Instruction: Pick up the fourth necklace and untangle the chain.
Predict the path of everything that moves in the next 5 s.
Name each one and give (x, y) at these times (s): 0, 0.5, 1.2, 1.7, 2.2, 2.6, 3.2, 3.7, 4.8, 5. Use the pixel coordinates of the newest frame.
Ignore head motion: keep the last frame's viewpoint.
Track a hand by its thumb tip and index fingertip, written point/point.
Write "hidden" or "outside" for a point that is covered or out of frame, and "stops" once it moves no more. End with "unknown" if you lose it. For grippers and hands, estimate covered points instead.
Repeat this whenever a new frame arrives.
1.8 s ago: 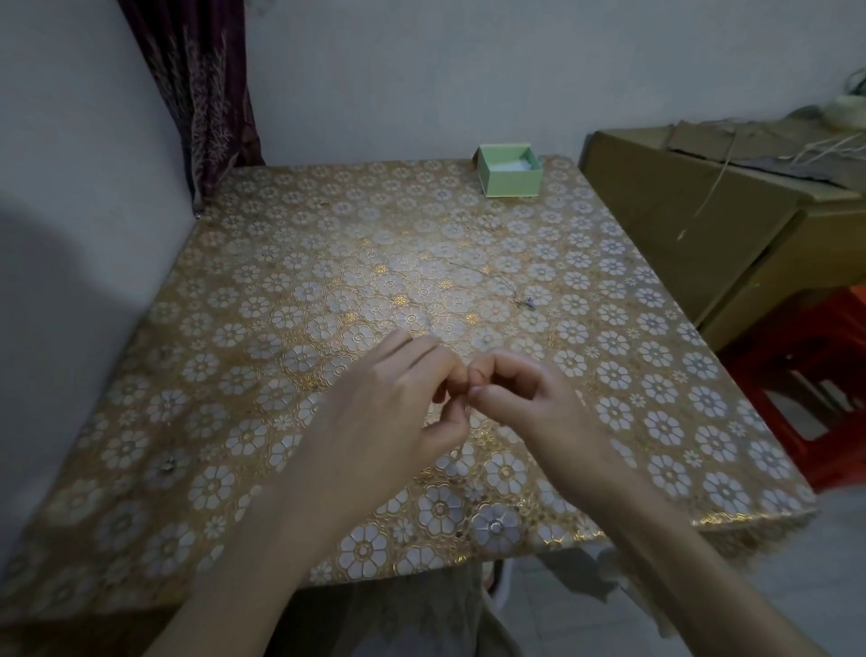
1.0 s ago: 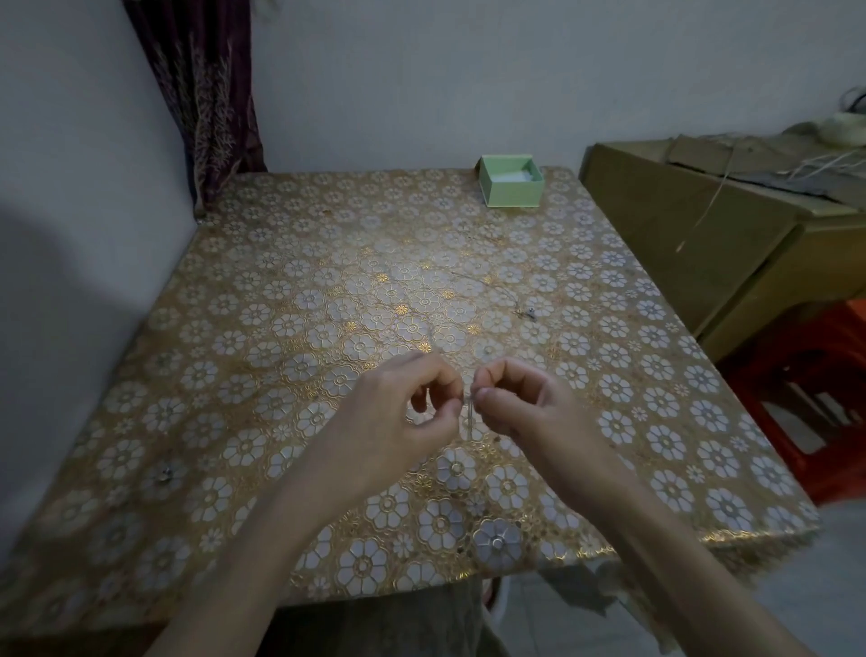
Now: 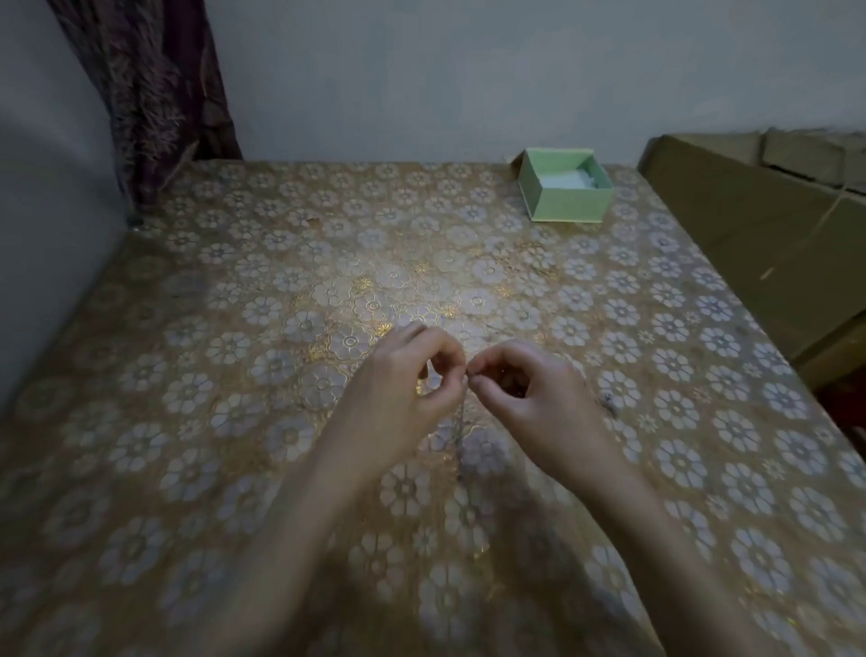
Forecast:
thin silver chain necklace: (464, 385) (456, 348) (457, 354) (459, 351) (457, 349) (463, 345) (456, 351) (457, 363) stops
left hand: (461, 370)/(465, 376) (451, 348)/(457, 346) (452, 353)/(454, 355) (453, 353)/(454, 354) (452, 341)/(454, 345) (462, 344)/(459, 348) (457, 351)/(453, 357) (452, 354)/(449, 358) (455, 359)/(449, 360) (454, 363)/(448, 363)
right hand: (467, 377)/(462, 375) (457, 345)/(454, 349) (461, 348)/(456, 352) (464, 347)/(460, 350) (464, 344)/(464, 349) (470, 335)/(467, 344) (458, 351)/(459, 355) stops

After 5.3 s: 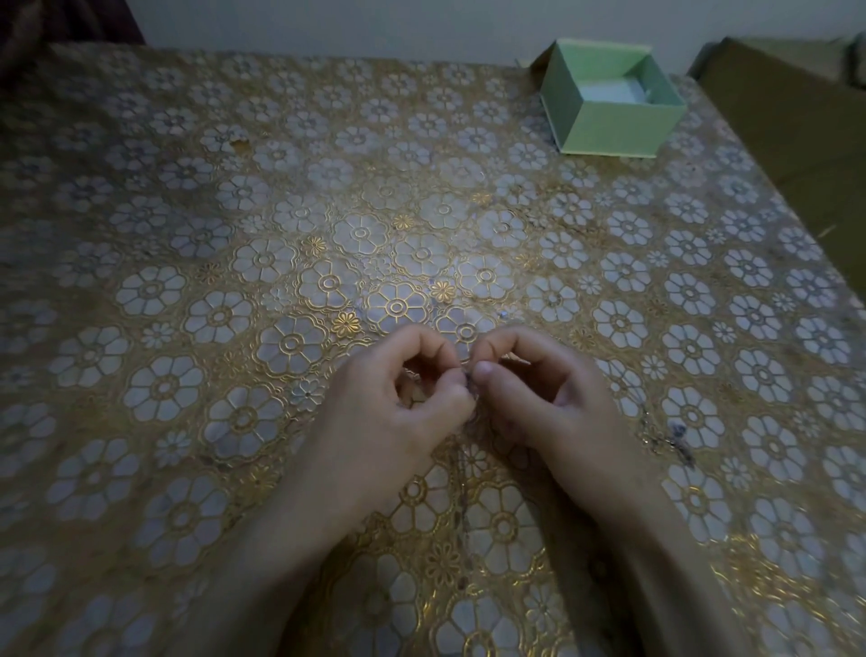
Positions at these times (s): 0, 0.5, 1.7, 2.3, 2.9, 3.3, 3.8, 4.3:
left hand: (479, 382)/(462, 379) (464, 357)/(456, 357) (451, 372)/(444, 371) (484, 365)/(477, 371) (486, 378)/(479, 376) (478, 378)/(473, 390) (467, 362)/(470, 373) (473, 367)/(473, 377)
right hand: (470, 371)/(474, 386) (458, 361)/(470, 374) (467, 360)/(472, 375) (489, 345)/(486, 362) (478, 358)/(476, 372) (481, 368)/(474, 382) (464, 385)/(471, 379) (465, 387)/(475, 391)

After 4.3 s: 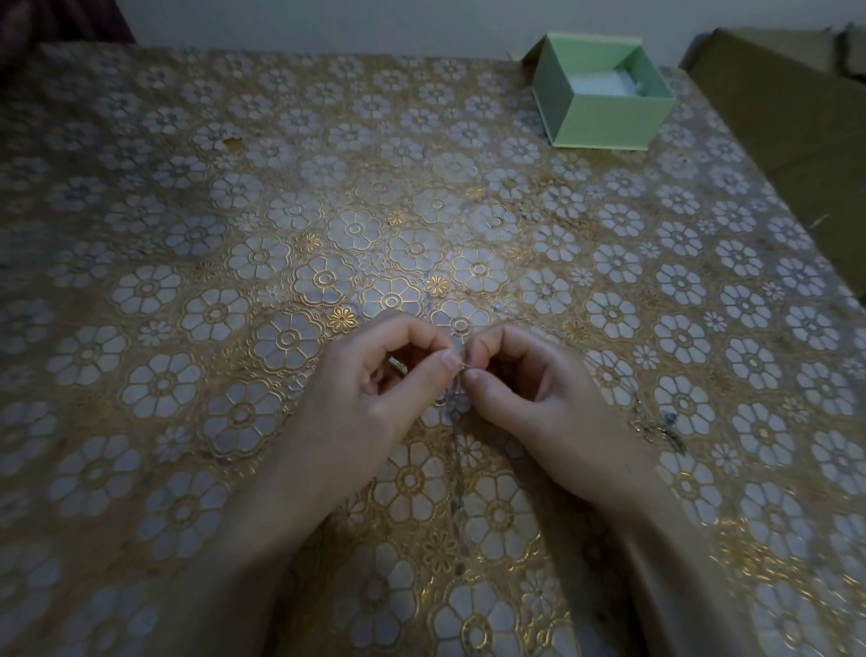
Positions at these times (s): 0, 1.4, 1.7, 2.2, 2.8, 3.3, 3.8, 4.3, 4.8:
thin silver chain necklace: (460, 371) (476, 383) (468, 381) (469, 374) (463, 368) (476, 356) (450, 354) (435, 358) (430, 351)
left hand: (466, 358)/(467, 368) (464, 373)/(453, 377) (465, 393)/(449, 391) (466, 371)/(459, 363) (457, 370)/(445, 366) (512, 384)/(473, 352) (433, 330)/(435, 329) (435, 318)/(426, 316) (403, 314)/(405, 322)
right hand: (459, 378)/(469, 381) (502, 384)/(487, 364) (476, 362)/(485, 351) (482, 365)/(485, 333) (492, 346)/(477, 327) (502, 343)/(480, 319) (501, 348)/(475, 319) (444, 382)/(446, 333) (451, 361)/(454, 345)

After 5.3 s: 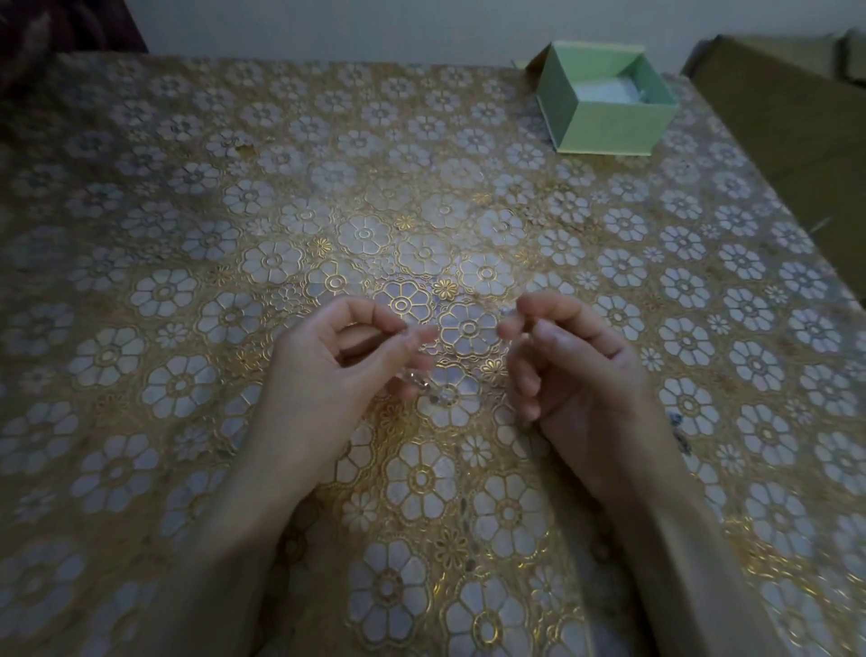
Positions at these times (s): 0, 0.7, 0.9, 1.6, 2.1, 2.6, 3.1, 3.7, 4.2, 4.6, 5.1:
thin silver chain necklace: (436, 379) (397, 291) (429, 295) (464, 322) (488, 344) (471, 324) (507, 395) (527, 493) hidden hidden hidden
left hand: (421, 334)/(410, 333) (317, 297)/(296, 254) (310, 296)/(285, 246) (426, 327)/(396, 294) (471, 348)/(484, 341) (386, 295)/(398, 297) (376, 391)/(390, 372) (374, 492)/(394, 489) unknown
right hand: (517, 334)/(516, 312) (576, 321)/(549, 287) (585, 314)/(558, 276) (554, 325)/(530, 290) (551, 326)/(512, 286) (571, 303)/(549, 282) (605, 317)/(571, 293) (694, 440)/(686, 469) unknown

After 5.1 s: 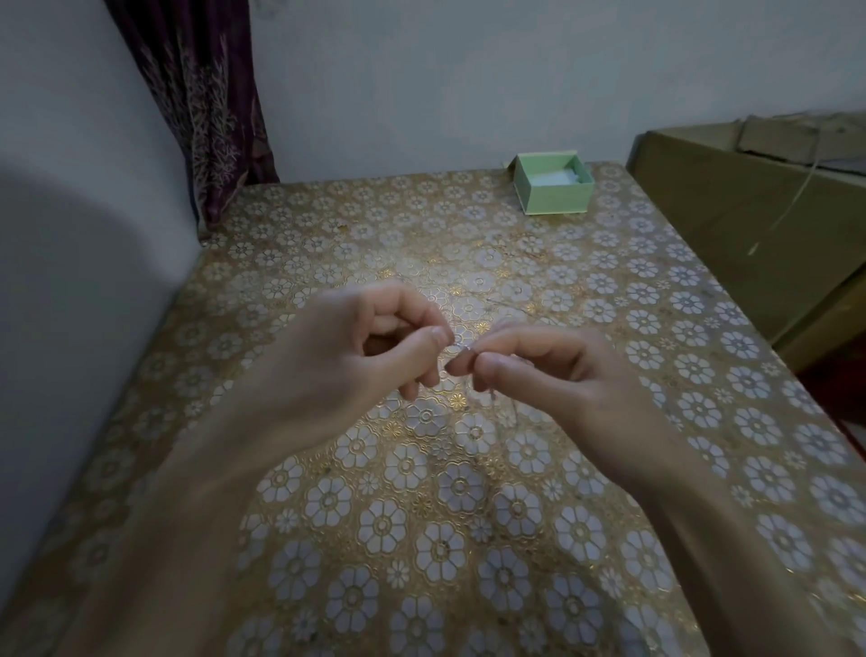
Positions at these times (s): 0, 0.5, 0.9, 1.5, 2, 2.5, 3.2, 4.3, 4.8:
thin silver chain necklace: (463, 352) (471, 384) (472, 413) (473, 472) (471, 484) (469, 502) (440, 503) (478, 471) (433, 453)
left hand: (451, 344)/(456, 351) (466, 391)/(461, 397) (466, 406)/(471, 416) (471, 461)/(479, 465) (458, 465)/(473, 478) (439, 485)/(452, 495) (376, 478)/(394, 467) (400, 549)/(435, 475) (339, 429)/(361, 394)
right hand: (476, 364)/(447, 372) (498, 376)/(470, 385) (497, 411)/(477, 414) (477, 470)/(483, 483) (480, 485)/(483, 500) (517, 497)/(496, 503) (524, 486)/(512, 473) (591, 416)/(582, 443) (585, 460)/(561, 465)

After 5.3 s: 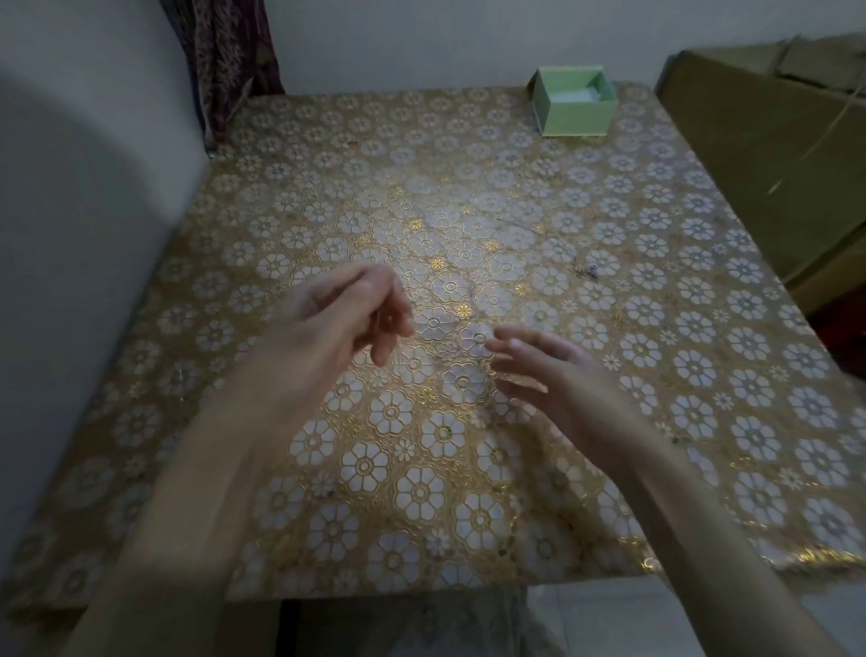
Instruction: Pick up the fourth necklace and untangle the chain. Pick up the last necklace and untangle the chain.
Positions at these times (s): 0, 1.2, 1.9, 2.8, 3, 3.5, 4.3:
thin silver chain necklace: (406, 339) (229, 304) (225, 351) stops
necklace with dark pendant: (586, 271) (586, 271) (586, 271) (586, 271) (586, 271) (581, 269) (543, 254)
left hand: (394, 269)/(411, 318) (167, 228)/(192, 243) (216, 287)/(209, 278) (347, 307)/(358, 296) (430, 309)/(434, 287) (457, 299)/(454, 276) (455, 295)/(459, 277)
right hand: (505, 351)/(487, 335) (264, 353)/(250, 394) (226, 416)/(214, 430) (416, 319)/(407, 334) (530, 284)/(520, 284) (594, 269)/(594, 265) (546, 255)/(550, 254)

